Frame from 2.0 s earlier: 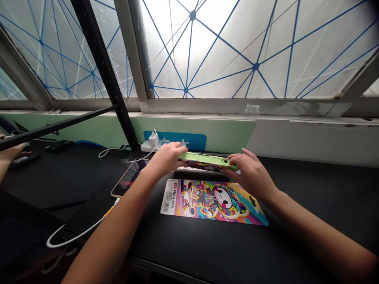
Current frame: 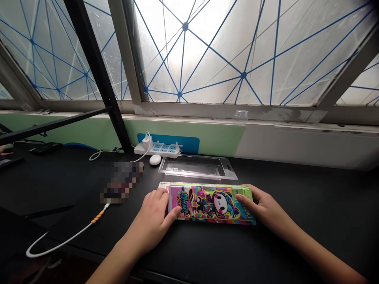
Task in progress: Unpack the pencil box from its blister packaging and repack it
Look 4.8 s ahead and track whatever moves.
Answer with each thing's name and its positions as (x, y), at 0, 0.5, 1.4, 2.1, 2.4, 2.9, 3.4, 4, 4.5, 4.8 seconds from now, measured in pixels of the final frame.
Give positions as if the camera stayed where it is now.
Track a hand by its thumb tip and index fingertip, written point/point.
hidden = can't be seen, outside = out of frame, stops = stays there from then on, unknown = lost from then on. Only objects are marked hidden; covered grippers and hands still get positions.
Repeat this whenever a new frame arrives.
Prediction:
colorful green pencil box: (211, 204) (206, 202) (202, 204) (210, 206) (211, 205) (212, 206) (200, 154) (195, 165) stops
printed cardboard backing card: (165, 188) (165, 188) (165, 188) (165, 188) (165, 188) (165, 188) (165, 188) (165, 188) (194, 191) (199, 202)
left hand: (178, 205)/(174, 205) (179, 209)/(172, 183) (167, 190)/(179, 189) (172, 201)/(178, 185) (168, 192)/(177, 185) (175, 216)/(177, 182) (180, 158)/(174, 144) (180, 171)/(179, 161) (179, 170)/(186, 164) (179, 169)/(186, 163)
right hand: (235, 195)/(233, 196) (224, 194)/(223, 190) (213, 203)/(204, 204) (259, 261)/(234, 192) (255, 226)/(237, 189) (245, 225)/(238, 190) (219, 164)/(218, 149) (214, 171)/(210, 166) (188, 198)/(189, 185) (192, 194)/(197, 192)

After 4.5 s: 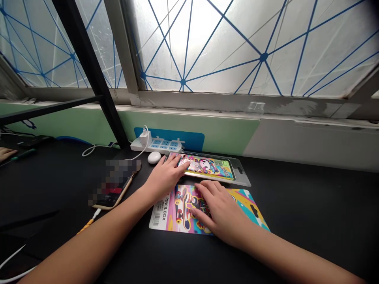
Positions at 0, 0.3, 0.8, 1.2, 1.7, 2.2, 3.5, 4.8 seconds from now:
colorful green pencil box: (201, 166) (202, 166) (197, 172) (199, 174) (201, 184) (202, 193) (210, 201) (198, 191)
printed cardboard backing card: (204, 210) (210, 223) (271, 203) (278, 196) (291, 212) (299, 211) (296, 217) (267, 206)
clear plastic blister tray: (208, 171) (208, 171) (204, 177) (206, 179) (209, 186) (215, 198) (218, 202) (196, 194)
left hand: (182, 172)/(189, 164) (181, 171)/(189, 163) (178, 183)/(191, 171) (193, 191)/(197, 170) (195, 190)/(196, 173) (196, 198)/(199, 180) (215, 217)/(217, 190) (163, 155)/(180, 154)
right hand: (192, 207)/(193, 190) (197, 201)/(203, 198) (249, 179)/(260, 189) (255, 174)/(256, 177) (243, 181)/(254, 194) (250, 182)/(260, 194) (242, 180)/(253, 192) (222, 185)/(222, 176)

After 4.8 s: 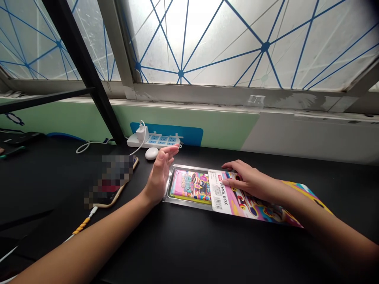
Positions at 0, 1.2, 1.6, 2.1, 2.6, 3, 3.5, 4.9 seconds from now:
colorful green pencil box: (198, 186) hidden hidden hidden (208, 176) (209, 180) (208, 182) (214, 180)
printed cardboard backing card: (266, 199) (218, 190) (219, 192) (221, 186) (209, 187) (209, 199) (208, 201) (216, 161)
clear plastic blister tray: (198, 189) hidden hidden hidden (209, 174) (211, 181) (210, 183) (217, 181)
left hand: (161, 150)/(179, 149) (170, 157)/(172, 150) (175, 163)/(173, 153) (170, 150)/(179, 156) (159, 151)/(179, 168) (192, 191)/(193, 167) (191, 196)/(192, 167) (184, 163)/(180, 147)
right hand: (221, 179)/(221, 170) (229, 173)/(229, 164) (237, 173)/(236, 181) (248, 177)/(258, 178) (244, 186)/(253, 194) (233, 201)/(239, 206) (230, 198)/(234, 199) (244, 179)/(248, 165)

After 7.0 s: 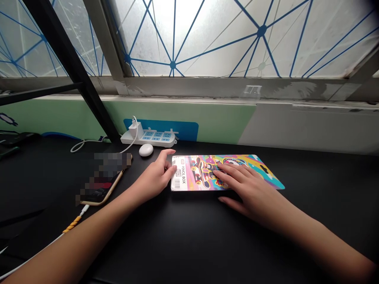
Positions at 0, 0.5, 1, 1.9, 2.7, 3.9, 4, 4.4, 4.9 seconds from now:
colorful green pencil box: hidden hidden hidden (194, 177) (184, 165) (197, 166) (197, 166) (195, 164) (190, 162)
printed cardboard backing card: (223, 173) (237, 178) (236, 177) (252, 174) (242, 171) (277, 176) (277, 178) (278, 175) (275, 190)
clear plastic blister tray: hidden hidden hidden (190, 186) (185, 172) (205, 172) (205, 172) (200, 173) (191, 170)
left hand: (177, 166)/(176, 154) (192, 173)/(189, 165) (190, 171)/(187, 167) (187, 169)/(185, 163) (156, 156)/(161, 155) (199, 180)/(197, 160) (197, 179)/(197, 160) (194, 177)/(195, 159) (181, 164)/(189, 157)
right hand: (222, 194)/(213, 174) (200, 203)/(189, 181) (200, 209)/(188, 180) (218, 204)/(206, 175) (234, 188)/(224, 170) (237, 190)/(223, 170) (234, 185)/(219, 168) (246, 177)/(221, 166) (249, 197)/(215, 179)

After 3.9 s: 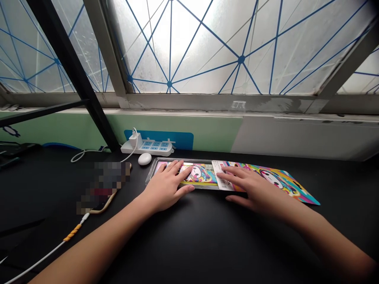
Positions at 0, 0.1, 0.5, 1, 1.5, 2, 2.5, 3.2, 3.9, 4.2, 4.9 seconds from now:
colorful green pencil box: (191, 173) (191, 173) (190, 171) (186, 170) (196, 168) (197, 167) (194, 169) (194, 168) (204, 210) (210, 227) (221, 229)
printed cardboard backing card: (264, 181) (264, 183) (265, 180) (258, 193) (204, 204) stops
clear plastic blister tray: (192, 176) (192, 176) (190, 176) (186, 173) (199, 170) (201, 169) (196, 173) (196, 170) stops
left hand: (193, 186)/(192, 168) (192, 185)/(192, 168) (189, 183)/(190, 166) (177, 171)/(185, 165) (191, 171)/(196, 165) (190, 172)/(194, 165) (187, 172)/(192, 165) (180, 167)/(177, 155) (170, 218)/(177, 209) (171, 249)/(174, 212) (172, 248)/(166, 183)
right hand: (228, 195)/(216, 176) (226, 191)/(212, 174) (237, 183)/(214, 173) (235, 199)/(206, 183) (156, 223)/(150, 201) (167, 205)/(167, 208) (206, 171)/(207, 162) (206, 174)/(210, 161) (249, 221)/(234, 212) (245, 247)/(237, 228) (251, 190)/(249, 198)

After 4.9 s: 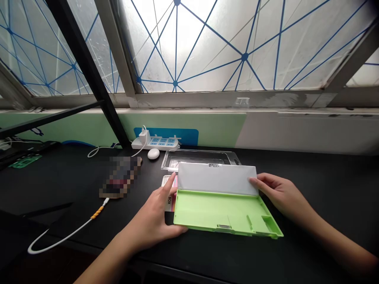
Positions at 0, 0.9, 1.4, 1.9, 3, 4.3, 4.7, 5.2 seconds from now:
colorful green pencil box: (224, 211) (221, 202) (214, 197) (208, 195) (207, 194) (214, 195) (213, 195) (208, 153)
left hand: (181, 226)/(175, 172) (187, 207)/(186, 200) (182, 201)/(179, 183) (180, 210)/(168, 169) (180, 209)/(171, 168) (173, 195)/(176, 176) (182, 210)/(175, 173) (183, 159)/(172, 139)
right hand: (252, 179)/(251, 187) (252, 193)/(249, 197) (250, 195)/(259, 205) (206, 187)/(209, 185) (210, 181)/(209, 184) (260, 214)/(252, 189) (253, 208)/(251, 190) (243, 167)/(246, 154)

